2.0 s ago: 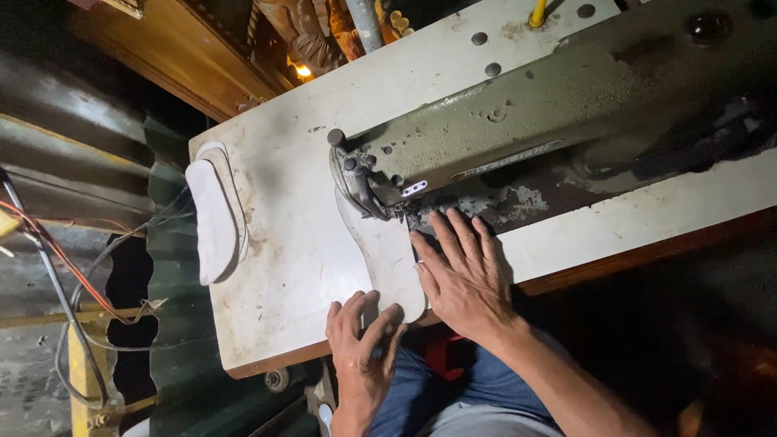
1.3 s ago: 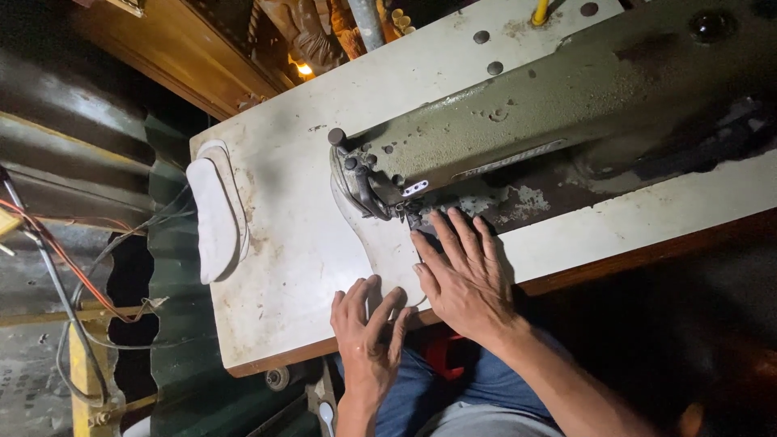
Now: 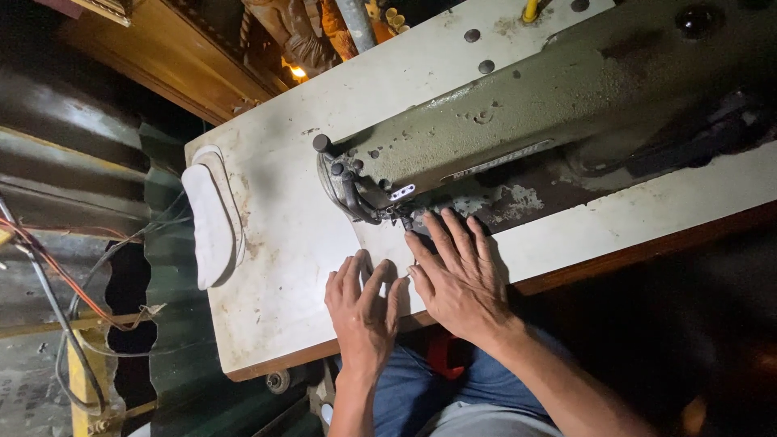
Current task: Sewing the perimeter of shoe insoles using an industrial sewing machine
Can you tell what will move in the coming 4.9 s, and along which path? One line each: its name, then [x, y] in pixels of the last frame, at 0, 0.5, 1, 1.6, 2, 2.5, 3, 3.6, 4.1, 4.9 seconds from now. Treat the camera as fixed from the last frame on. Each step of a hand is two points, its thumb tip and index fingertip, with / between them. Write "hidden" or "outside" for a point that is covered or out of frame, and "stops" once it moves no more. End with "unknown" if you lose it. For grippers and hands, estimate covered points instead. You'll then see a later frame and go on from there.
white shoe insole: [380, 228] [391, 227] [376, 206] [360, 180] [353, 176] [328, 196] [335, 268] [342, 268] [363, 280] [388, 265]
left hand: [399, 283]/[387, 264] [398, 262]/[388, 251] unknown
right hand: [415, 267]/[406, 234] [423, 266]/[422, 225] [415, 270]/[411, 231] [409, 269]/[406, 229] [408, 268]/[406, 232] [406, 269]/[403, 233] [408, 268]/[404, 228] [408, 268]/[405, 228] [407, 269]/[403, 231] [416, 272]/[407, 242]

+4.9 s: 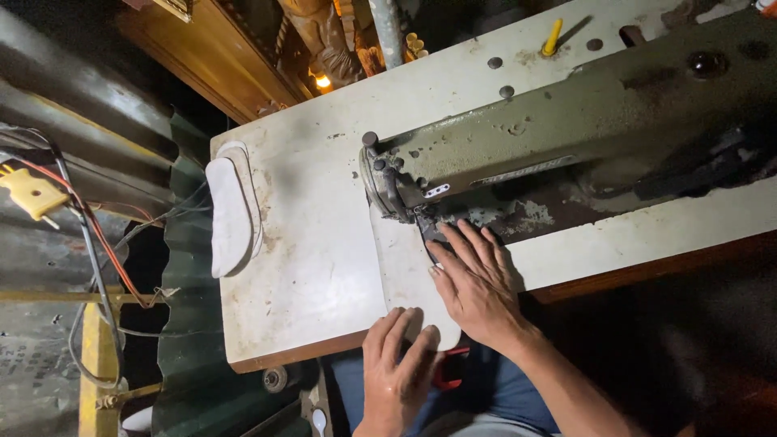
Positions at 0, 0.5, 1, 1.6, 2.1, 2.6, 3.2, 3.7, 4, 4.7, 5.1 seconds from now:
white shoe insole: [409, 263] [408, 256] [406, 254] [409, 257] [404, 248] [394, 237] [382, 216] [389, 204] [394, 195] [390, 187] [383, 187]
left hand: [440, 346]/[430, 331] [431, 343]/[411, 308] [423, 333]/[406, 300] [421, 323]/[405, 291] [416, 313]/[400, 284] [429, 302]/[393, 270] [405, 290]/[382, 259] [405, 276]/[385, 243] [408, 268]/[389, 235] [372, 231]/[378, 208] [370, 230]/[370, 208]
right hand: [435, 272]/[428, 244] [433, 273]/[428, 245] [433, 279]/[431, 248] [433, 286]/[440, 252] [430, 286]/[437, 252] [427, 282]/[428, 245] [421, 280]/[422, 245] [423, 270]/[427, 231] [422, 267]/[429, 228] stops

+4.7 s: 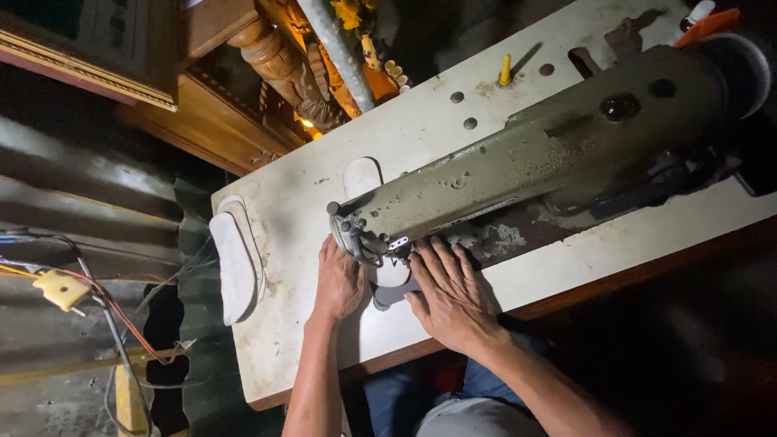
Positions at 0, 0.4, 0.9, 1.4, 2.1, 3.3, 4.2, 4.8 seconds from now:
white shoe insole: [375, 223] [368, 224] [352, 253] [351, 294] [391, 314] [395, 293] [391, 276] [388, 265]
left hand: [363, 266]/[367, 244] [361, 266]/[359, 245] [363, 297]/[358, 272] [396, 322]/[376, 298] [412, 386]/[385, 351] [410, 366]/[391, 339] [408, 346]/[393, 326] [399, 330]/[386, 309]
right hand: [410, 298]/[413, 262] [411, 297]/[414, 261] [409, 295]/[414, 251] [410, 294]/[414, 253] [420, 287]/[412, 256] stops

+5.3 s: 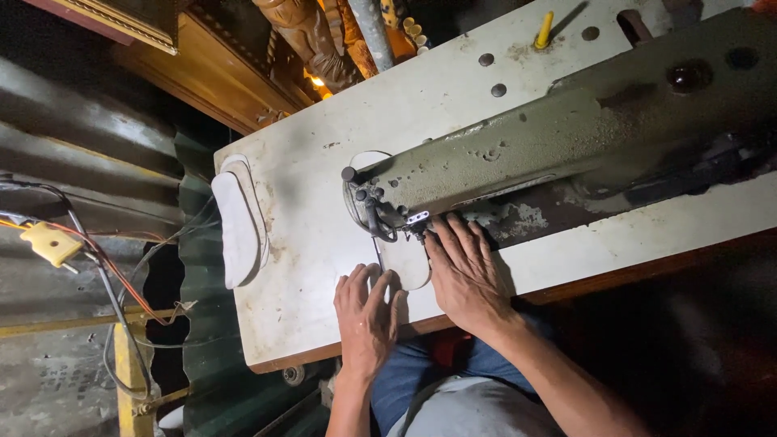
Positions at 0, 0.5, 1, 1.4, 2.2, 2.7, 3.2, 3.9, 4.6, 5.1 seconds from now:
white shoe insole: [392, 223] [386, 212] [382, 202] [376, 194] [345, 220] [393, 280] [402, 285] [406, 268] [404, 253] [401, 244]
left hand: [400, 294]/[390, 273] [399, 282]/[387, 261] [396, 269]/[386, 249] [395, 257]/[383, 242] [352, 261]/[360, 239] [416, 319]/[395, 290] [427, 373]/[405, 327] [418, 345]/[405, 317] [414, 325]/[405, 302] [416, 317]/[400, 293]

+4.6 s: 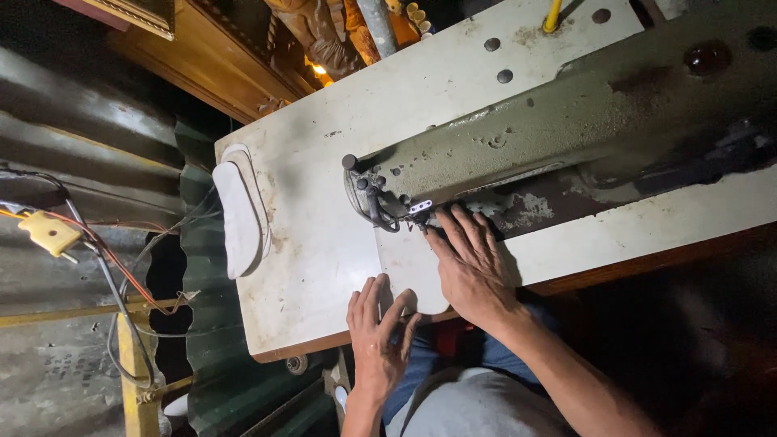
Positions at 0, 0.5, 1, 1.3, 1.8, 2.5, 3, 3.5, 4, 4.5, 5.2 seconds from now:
white shoe insole: [407, 244] [404, 235] [398, 219] [397, 214] [395, 203] [390, 188] [383, 178] [374, 174] [342, 198] [351, 261] [403, 285]
left hand: [417, 316]/[408, 293] [419, 308]/[403, 284] [421, 301]/[396, 273] [424, 293]/[395, 264] [415, 276]/[391, 253] [407, 259]/[387, 238] [401, 246]/[381, 230] [400, 236]/[376, 219] [397, 247]/[382, 237] [404, 270]/[392, 251] [447, 330]/[407, 292]

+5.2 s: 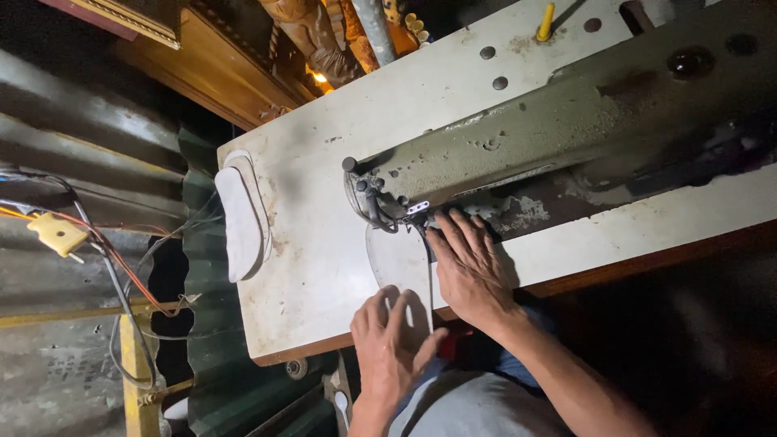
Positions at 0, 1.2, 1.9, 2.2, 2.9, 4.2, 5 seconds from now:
white shoe insole: [402, 286] [401, 284] [400, 275] [400, 271] [401, 266] [401, 251] [399, 244]
left hand: [446, 331]/[406, 293] [436, 354]/[408, 300] [430, 354]/[404, 299] [430, 353]/[404, 298] [424, 343]/[402, 296] [419, 327]/[401, 290] [415, 316]/[401, 284]

